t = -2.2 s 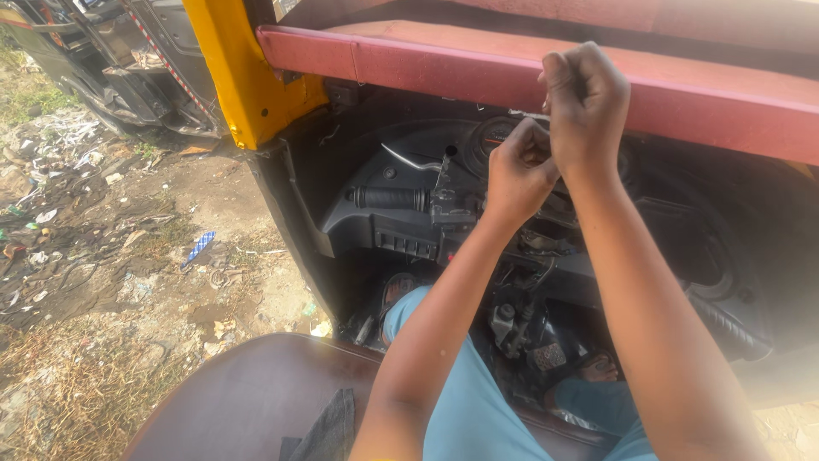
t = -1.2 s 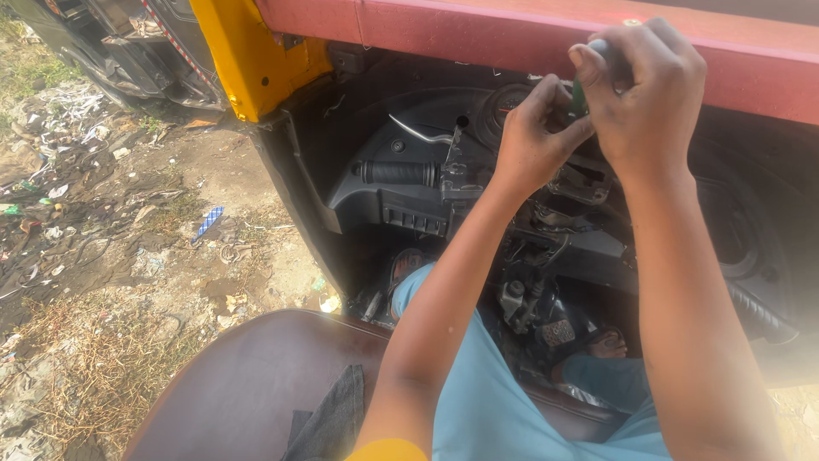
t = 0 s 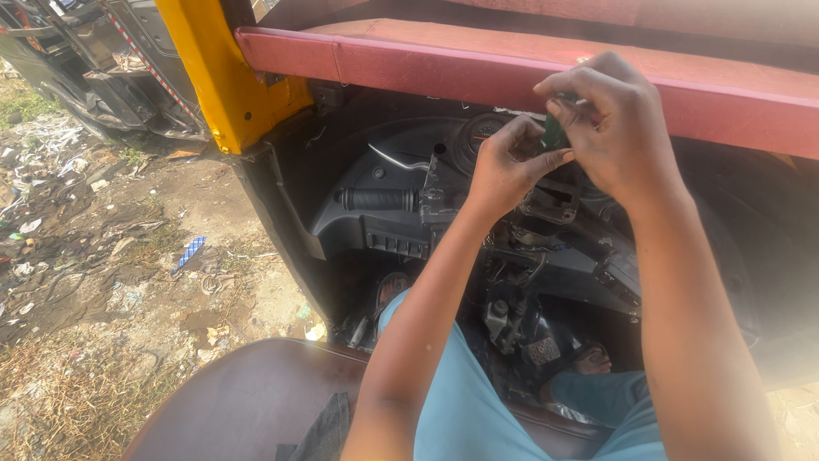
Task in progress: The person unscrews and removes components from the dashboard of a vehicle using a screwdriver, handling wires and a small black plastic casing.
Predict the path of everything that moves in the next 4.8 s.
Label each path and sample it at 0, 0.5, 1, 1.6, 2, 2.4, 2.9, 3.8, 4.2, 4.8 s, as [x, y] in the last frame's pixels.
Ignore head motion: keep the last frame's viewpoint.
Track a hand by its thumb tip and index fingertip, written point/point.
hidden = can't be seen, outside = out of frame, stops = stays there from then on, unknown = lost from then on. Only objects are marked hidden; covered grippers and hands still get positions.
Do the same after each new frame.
green-handled screwdriver: [554, 129] [549, 129] [561, 140] [587, 165] [562, 108] [571, 124] [576, 111] [555, 120] [581, 91] [579, 118]
left hand: [568, 156]/[549, 144] [564, 153]/[553, 142] [579, 165]/[555, 152] [588, 192]/[594, 159] [564, 138]/[574, 127] [566, 142]/[563, 132] [585, 137]/[567, 128] [573, 145]/[563, 123] [575, 134]/[575, 120] [583, 140]/[589, 125]
right hand: [546, 112]/[543, 84] [546, 107]/[540, 82] [555, 109]/[557, 87] [600, 130]/[602, 103] [572, 102]/[583, 69] [590, 90]/[595, 58] [573, 80]/[584, 55] [556, 83]/[559, 69] [569, 84]/[578, 44] [589, 90]/[576, 56]

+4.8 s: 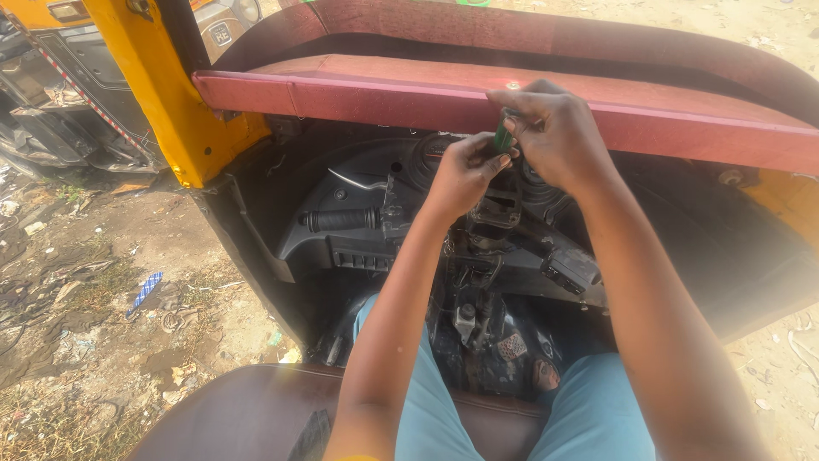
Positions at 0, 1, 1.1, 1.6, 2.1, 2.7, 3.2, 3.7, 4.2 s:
left hand: [510, 158]/[514, 145] [509, 157]/[503, 134] [506, 153]/[507, 135] [509, 155]/[508, 133] [509, 162]/[501, 140] [501, 167]/[502, 145] [510, 168]/[492, 150] [506, 167]/[502, 148] [514, 170]/[504, 148]

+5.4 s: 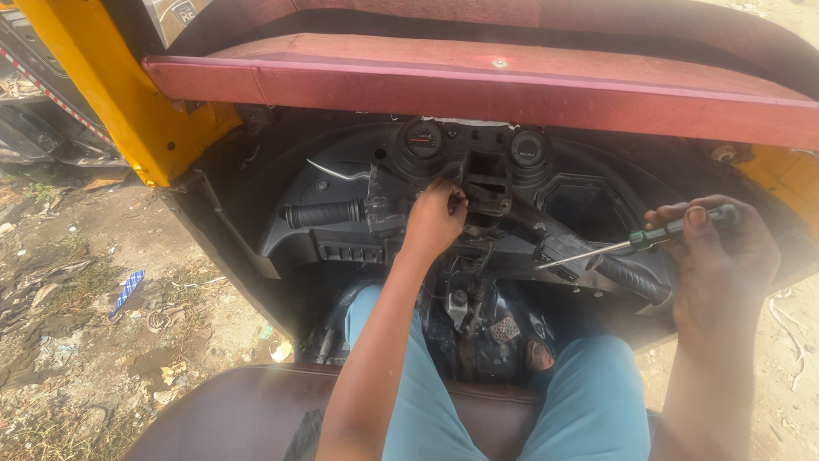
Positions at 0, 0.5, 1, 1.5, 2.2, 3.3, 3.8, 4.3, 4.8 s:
green-handled screwdriver: [642, 239] [509, 189] [622, 213] [624, 216] [616, 201] [620, 210] [625, 218] [630, 220] [621, 233]
black plastic casing: [485, 183] [485, 183] [470, 154] [462, 164] [473, 174] [471, 179] [470, 184] [493, 184] [494, 185]
left hand: [463, 204]/[460, 200] [460, 207]/[457, 197] [462, 206]/[459, 194] [463, 217]/[462, 199] [459, 197]/[471, 191] [465, 203]/[463, 192] [461, 203]/[465, 196] [495, 163]/[485, 157] [586, 83]/[583, 75]
right hand: [687, 210]/[690, 206] [486, 206]/[501, 163] [489, 215]/[492, 180] [489, 216]/[494, 180] [486, 206]/[494, 176] [486, 213]/[493, 178] stops

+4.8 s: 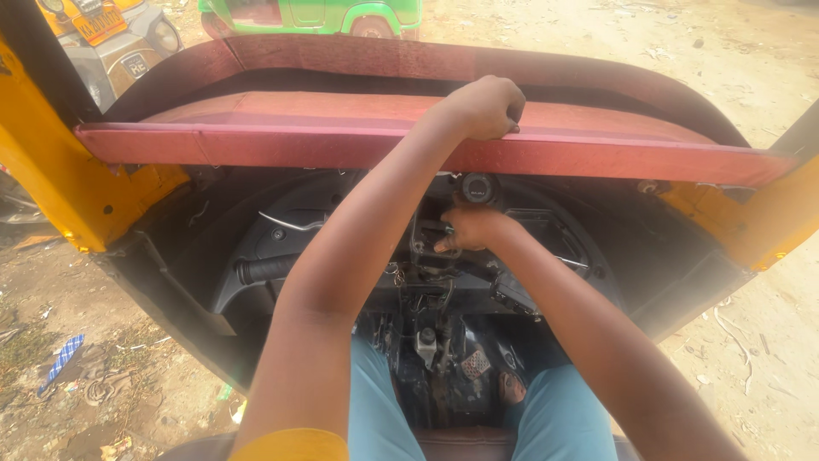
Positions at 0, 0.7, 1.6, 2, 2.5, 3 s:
green-handled screwdriver: [563, 260] [562, 274] [516, 253] [496, 243] [461, 242] [480, 257]
black plastic casing: [433, 228] [435, 234] [445, 223] [437, 219] [412, 233] [373, 292]
left hand: [511, 129]/[508, 122] [508, 140]/[507, 142] [425, 205]/[416, 217] [442, 237]/[408, 186] [402, 249]/[387, 224] [358, 310]/[347, 276]
right hand: [439, 251]/[443, 218] [442, 258]/[447, 228] [463, 215]/[486, 210] [450, 198]/[457, 176] [438, 241]/[448, 246] [456, 254]/[465, 252]

